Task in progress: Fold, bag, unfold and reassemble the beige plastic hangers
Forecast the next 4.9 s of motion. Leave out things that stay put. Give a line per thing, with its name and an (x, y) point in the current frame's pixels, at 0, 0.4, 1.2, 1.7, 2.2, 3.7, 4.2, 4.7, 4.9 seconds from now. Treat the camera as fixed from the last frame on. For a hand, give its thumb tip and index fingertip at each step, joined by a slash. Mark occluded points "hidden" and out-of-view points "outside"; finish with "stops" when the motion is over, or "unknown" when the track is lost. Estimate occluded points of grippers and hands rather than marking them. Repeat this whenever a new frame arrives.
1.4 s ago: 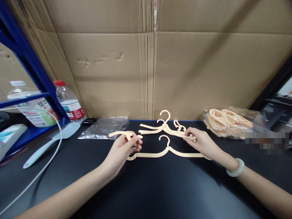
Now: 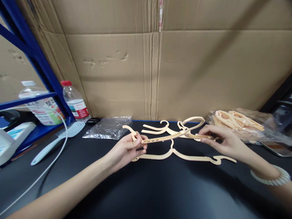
beige plastic folding hanger: (185, 133) (182, 137) (174, 129) (180, 115) (172, 141) (172, 149) stops
beige hanger end piece: (133, 133) (133, 135) (126, 135) (130, 120) (120, 155) (129, 151) (130, 149) stops
left hand: (144, 139)/(139, 139) (144, 141)/(138, 142) (141, 140)/(133, 141) (143, 142)/(144, 148) (150, 159)/(155, 157) (162, 189)/(165, 160) (160, 184)/(166, 158) (156, 176)/(168, 182) (152, 175)/(158, 189)
right hand: (201, 138)/(199, 137) (201, 139)/(198, 138) (197, 140)/(195, 139) (197, 135)/(194, 134) (194, 155)/(194, 157) (199, 158)/(196, 156) (198, 154)/(195, 153) (197, 142)/(193, 145) (198, 142)/(195, 146)

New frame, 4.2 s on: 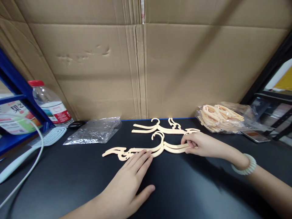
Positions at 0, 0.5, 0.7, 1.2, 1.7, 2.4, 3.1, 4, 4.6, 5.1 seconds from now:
beige hanger end piece: (176, 124) (176, 124) (176, 124) (176, 124) (176, 124) (176, 124) (184, 124) (181, 130) (137, 156) (128, 145)
left hand: (150, 186)/(156, 158) (145, 179)/(158, 183) (142, 178)/(148, 192) (142, 179)/(152, 186) (144, 181)/(154, 187) (144, 180)/(154, 187) (144, 180)/(154, 187) (150, 174)/(158, 171) (147, 157)/(147, 164) (142, 150)/(139, 155)
right hand: (187, 150)/(185, 149) (186, 138)/(183, 142) (187, 138)/(185, 142) (189, 129)/(185, 132) (183, 133)/(178, 129) (185, 130)/(181, 130) (189, 127)/(182, 127) (179, 130)/(177, 128) (176, 139)/(173, 139) (179, 135)/(179, 136)

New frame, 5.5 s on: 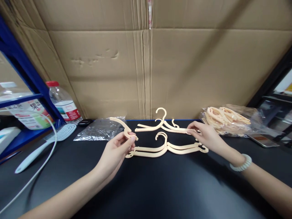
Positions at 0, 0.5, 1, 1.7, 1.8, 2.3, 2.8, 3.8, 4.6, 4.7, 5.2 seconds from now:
beige plastic folding hanger: (162, 123) (174, 123) (173, 127) (173, 130) (173, 130) (170, 131) (167, 131) (168, 119) (167, 150) (167, 150) (168, 147)
beige hanger end piece: (125, 127) (122, 129) (126, 130) (127, 131) (126, 131) (123, 132) (120, 132) (120, 130) (122, 154) (122, 154) (125, 152)
left hand: (138, 137)/(136, 137) (134, 135)/(133, 137) (137, 137)/(135, 140) (138, 138)/(134, 142) (137, 139)/(133, 143) (135, 141)/(129, 144) (133, 141)/(126, 142) (152, 172)/(160, 166) (151, 185)/(167, 174) stops
right hand: (188, 130)/(189, 131) (192, 129)/(190, 130) (192, 130)/(190, 131) (194, 129)/(190, 130) (193, 129)/(190, 130) (192, 132)/(188, 133) (190, 138)/(187, 139) (186, 137)/(186, 138) (194, 160)/(193, 159) (194, 159)/(194, 158) (194, 151)/(195, 152)

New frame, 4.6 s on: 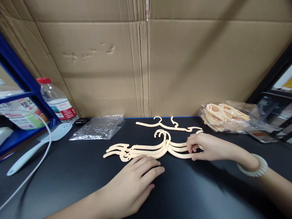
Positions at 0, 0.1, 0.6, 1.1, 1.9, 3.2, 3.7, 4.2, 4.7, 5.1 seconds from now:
beige hanger end piece: (120, 154) (120, 153) (122, 151) (122, 154) (127, 161) stops
beige hanger end piece: (175, 123) (175, 123) (175, 123) (175, 123) (175, 123) (178, 122) (181, 122) (187, 120) (149, 153) (136, 151)
left hand: (150, 184)/(166, 173) (150, 184)/(166, 172) (151, 184)/(165, 172) (150, 179)/(165, 177) (143, 169)/(156, 178) (142, 172)/(156, 178) (142, 173)/(156, 178) (142, 173)/(156, 178) (158, 163)/(158, 157) (149, 152)/(148, 157)
right hand: (193, 157)/(193, 156) (194, 156)/(193, 155) (193, 149)/(194, 150) (192, 149)/(193, 149) (191, 139)/(194, 143) (182, 128)/(180, 125) (188, 127)/(184, 127) (190, 121)/(188, 122) (162, 153)/(163, 153) (183, 127)/(180, 126)

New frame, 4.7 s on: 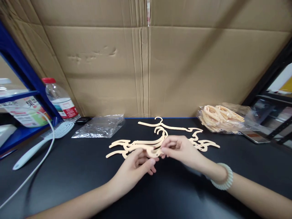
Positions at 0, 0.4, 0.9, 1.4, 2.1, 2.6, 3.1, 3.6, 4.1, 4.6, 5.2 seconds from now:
beige plastic folding hanger: (161, 124) (160, 124) (163, 120) (172, 125) (172, 126) (168, 129) (168, 131) (167, 132) (164, 127) (162, 117) (164, 131)
beige hanger end piece: (148, 149) (136, 147) (122, 131) (122, 127) (126, 127) (123, 130) (123, 131) (119, 129) (116, 131) (114, 135) (112, 159)
left hand: (156, 159)/(156, 154) (148, 149)/(147, 154) (138, 136)/(134, 138) (134, 133)/(131, 136) (135, 134)/(134, 139) (134, 135)/(131, 139) (133, 137)/(129, 140) (131, 137)/(126, 139) (131, 138)/(124, 139) (128, 135)/(127, 134) (141, 158)/(153, 151)
right hand: (160, 150)/(161, 150) (181, 127)/(178, 126) (186, 125)/(186, 125) (189, 128)/(187, 130) (191, 127)/(189, 128) (191, 128)/(187, 129) (191, 128)/(187, 128) (190, 129)/(186, 130) (188, 131)/(184, 132) (186, 131)/(184, 132) (191, 142)/(191, 143)

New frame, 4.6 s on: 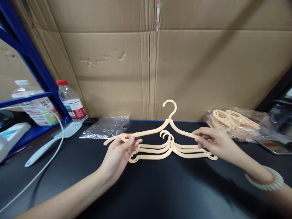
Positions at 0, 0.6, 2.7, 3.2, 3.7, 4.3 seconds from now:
beige plastic folding hanger: (172, 142) (172, 142) (172, 134) stops
beige plastic folding hanger: (172, 145) (172, 145) (172, 137) stops
beige plastic folding hanger: (172, 149) (172, 149) (172, 141) stops
beige plastic folding hanger: (169, 120) (171, 136) stops
beige hanger end piece: (121, 137) (117, 163) hidden hidden hidden hidden
left hand: (134, 137)/(134, 137) (148, 164)/(160, 156) (157, 159)/(159, 145) (157, 159)/(160, 145) (157, 160)/(160, 145) (158, 162)/(160, 146)
right hand: (195, 137)/(192, 138) (201, 149)/(200, 150) unknown

